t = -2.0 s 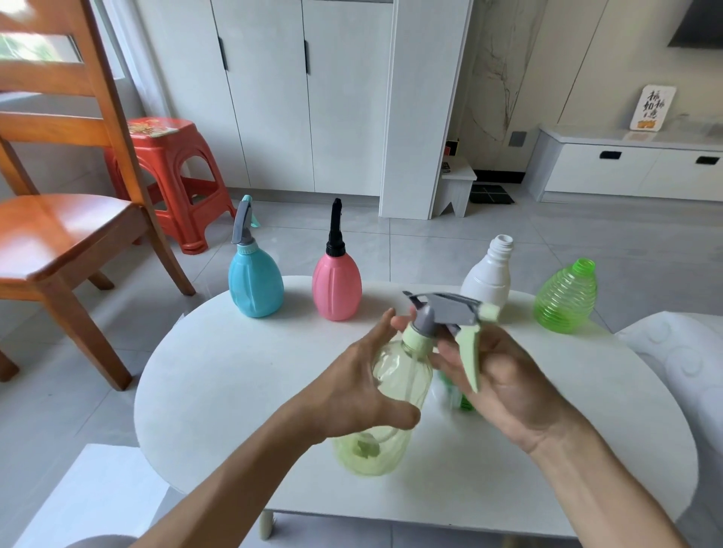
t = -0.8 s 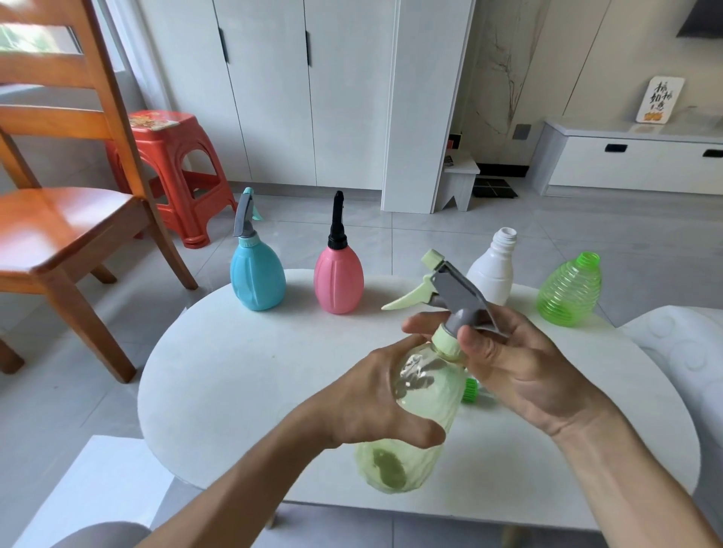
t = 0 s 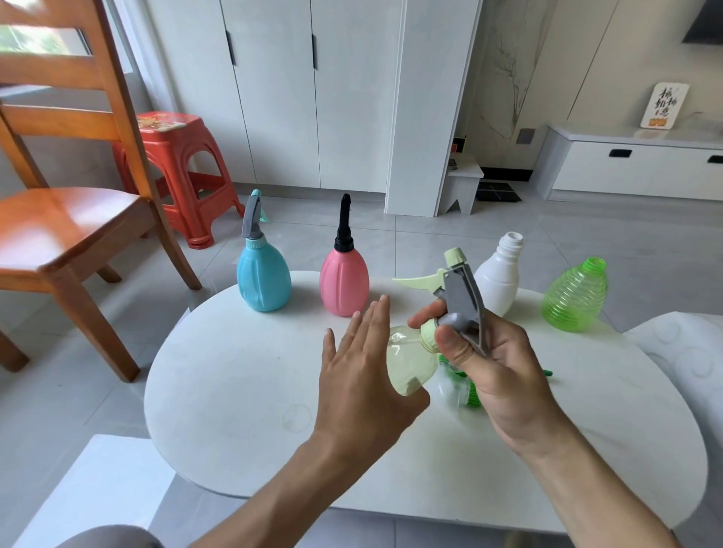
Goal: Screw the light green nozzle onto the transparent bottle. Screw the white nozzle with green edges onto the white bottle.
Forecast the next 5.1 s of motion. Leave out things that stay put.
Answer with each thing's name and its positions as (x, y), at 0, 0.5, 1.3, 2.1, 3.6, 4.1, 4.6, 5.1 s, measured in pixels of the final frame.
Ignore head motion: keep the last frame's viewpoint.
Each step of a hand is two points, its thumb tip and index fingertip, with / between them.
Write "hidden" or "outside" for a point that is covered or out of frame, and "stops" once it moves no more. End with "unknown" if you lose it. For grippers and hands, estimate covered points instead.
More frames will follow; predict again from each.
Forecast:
transparent pale green bottle: (409, 357) (419, 354) (412, 351) (421, 277) (426, 275) (427, 274) (437, 272) (437, 272)
light green and gray spray nozzle: (458, 301) (472, 298) (434, 289) (431, 212) (441, 215) stops
left hand: (419, 387)/(383, 290) (438, 393)/(427, 302) (447, 383)/(409, 298) (417, 326)/(380, 270) (425, 333)/(408, 274) (418, 336)/(401, 278) (422, 339)/(408, 280) (427, 335)/(420, 276)
right hand: (437, 327)/(429, 334) (448, 318)/(436, 320) (407, 334)/(413, 317) (418, 240)/(429, 231) (412, 262)/(436, 248) (418, 273)/(439, 243) (498, 246)/(547, 228) (524, 249)/(545, 236)

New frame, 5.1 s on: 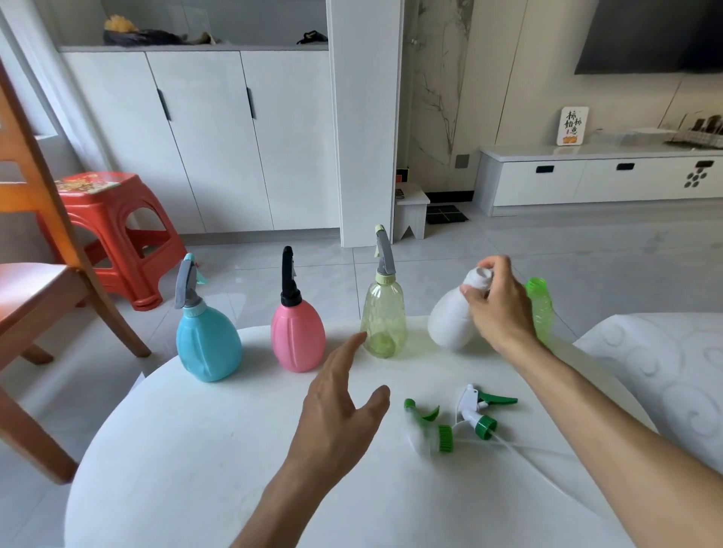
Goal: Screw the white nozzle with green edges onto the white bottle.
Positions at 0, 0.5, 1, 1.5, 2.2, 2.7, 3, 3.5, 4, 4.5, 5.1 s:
white bottle: (456, 313) (387, 385) (359, 381) (317, 372) (325, 375) (343, 383) (362, 394) (367, 401) (364, 396) (371, 390) (371, 383)
translucent white nozzle with bright green trim: (424, 432) (424, 432) (420, 430) (544, 286) (540, 300) (480, 326) (449, 347) (456, 355) (450, 352) (456, 344) (451, 335)
left hand: (383, 389)/(367, 328) (408, 440)/(377, 346) (350, 428)/(341, 344) (305, 425)/(300, 344) (315, 429)/(306, 348) (328, 431)/(326, 352) (341, 435)/(346, 359) (339, 436)/(352, 363) (339, 434)/(347, 361) (346, 429)/(351, 355) (346, 424)/(349, 353)
right hand: (467, 280)/(485, 266) (401, 346)/(411, 330) (438, 433)/(427, 415) (522, 304)/(527, 278) (509, 316)/(524, 288) (453, 351)/(462, 305) (429, 379)/(429, 324) (425, 373)/(432, 322) (416, 378)/(439, 306) (421, 362)/(443, 309) (418, 353)/(439, 302)

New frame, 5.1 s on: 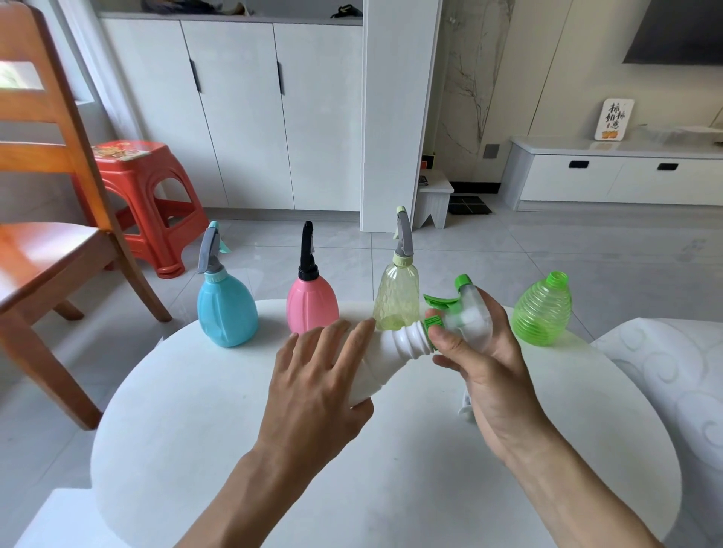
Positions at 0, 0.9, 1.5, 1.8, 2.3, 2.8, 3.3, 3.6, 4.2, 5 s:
white bottle: (381, 358) (378, 353) (388, 368) (381, 360) (398, 375) (423, 398) (426, 390) (437, 390) (489, 296) (473, 297)
translucent white nozzle with bright green trim: (464, 316) (453, 313) (466, 292) (464, 291) (468, 287) (479, 287) (469, 272) (480, 269) (548, 215) (492, 235)
left hand: (353, 396)/(362, 327) (350, 394)/(357, 324) (405, 433)/(384, 318) (379, 407)/(364, 309) (414, 434)/(394, 328) (439, 466)/(410, 333) (447, 452)/(407, 335) (461, 457)/(410, 331) (408, 383)/(351, 308) (404, 390)/(378, 318)
right hand: (429, 332)/(455, 284) (418, 342)/(457, 292) (453, 328)/(455, 273) (446, 324)/(432, 282) (454, 316)/(436, 294) (469, 321)/(440, 293) (447, 308)/(433, 310) (459, 305)/(443, 309) (513, 240)/(518, 234) (469, 282)/(486, 270)

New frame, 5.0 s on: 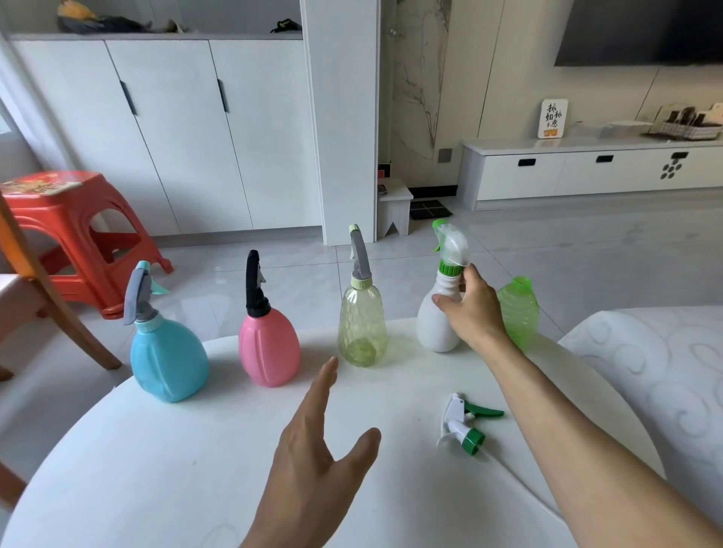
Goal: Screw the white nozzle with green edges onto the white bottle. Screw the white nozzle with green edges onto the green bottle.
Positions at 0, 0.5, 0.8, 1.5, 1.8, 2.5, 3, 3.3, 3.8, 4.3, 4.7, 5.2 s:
green ribbed bottle: (516, 313) (516, 313) (516, 313) (534, 295) (391, 439) (327, 424) (340, 420) (357, 424) (360, 435) (356, 440) (367, 445) (348, 451)
white nozzle with dark green trigger: (461, 423) (461, 423) (461, 423) (461, 423) (461, 423) (452, 413) (566, 296) (526, 313) (441, 357) (434, 366) (445, 371) (432, 418)
left hand: (373, 437)/(336, 357) (375, 437)/(344, 356) (375, 448)/(343, 359) (420, 470)/(368, 355) (436, 499)/(366, 365) (366, 471)/(321, 379) (360, 465)/(323, 375) (373, 472)/(336, 376) (360, 477)/(336, 378) (363, 483)/(338, 382) (370, 488)/(346, 383) (343, 488)/(341, 383)
right hand: (434, 297)/(449, 283) (496, 282)/(510, 250) (505, 301)/(561, 278) (492, 281)/(543, 255) (365, 423)/(386, 364) (445, 406)/(458, 396) (545, 316)/(562, 277) (500, 340)/(521, 289) (422, 386)/(434, 318) (415, 405)/(420, 325) (408, 386)/(433, 314) (399, 438)/(404, 406)

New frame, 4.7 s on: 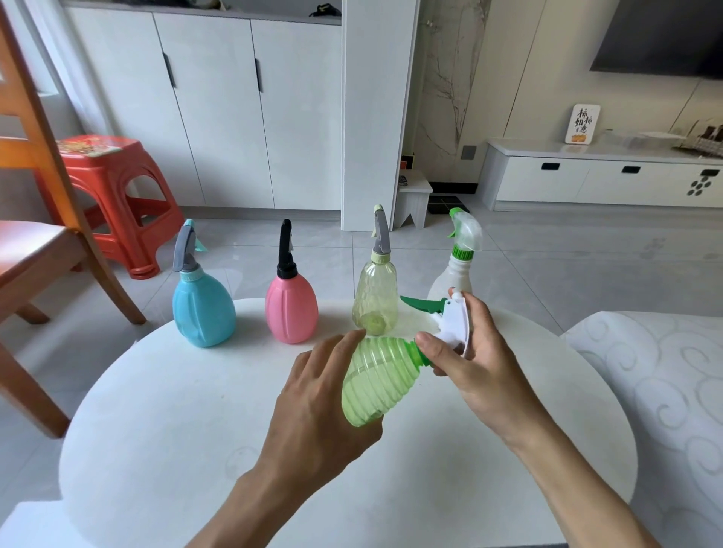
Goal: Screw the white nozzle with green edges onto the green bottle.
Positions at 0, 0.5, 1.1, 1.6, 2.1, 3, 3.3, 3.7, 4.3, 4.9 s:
green ribbed bottle: (380, 377) (365, 381) (364, 382) (371, 377) (391, 404) (381, 390) (397, 417) (388, 414) (406, 381) (524, 308)
white nozzle with dark green trigger: (450, 327) (434, 367) (437, 378) (453, 363) (437, 299) (418, 312) (427, 317) (415, 312) (445, 292) (548, 250)
left hand: (376, 422)/(364, 334) (353, 420)/(360, 334) (346, 420)/(361, 335) (383, 417)/(368, 336) (407, 434)/(402, 359) (401, 434)/(372, 330) (411, 451)/(400, 333) (404, 456)/(366, 328) (427, 434)/(361, 311) (389, 411)/(383, 350)
right hand: (417, 337)/(444, 284) (405, 381)/(411, 360) (403, 390)/(407, 353) (447, 319)/(416, 348) (442, 323)/(412, 320) (402, 339)/(389, 347) (410, 333)/(385, 344) (412, 332)/(383, 332) (412, 350)/(418, 304) (526, 279)/(537, 268)

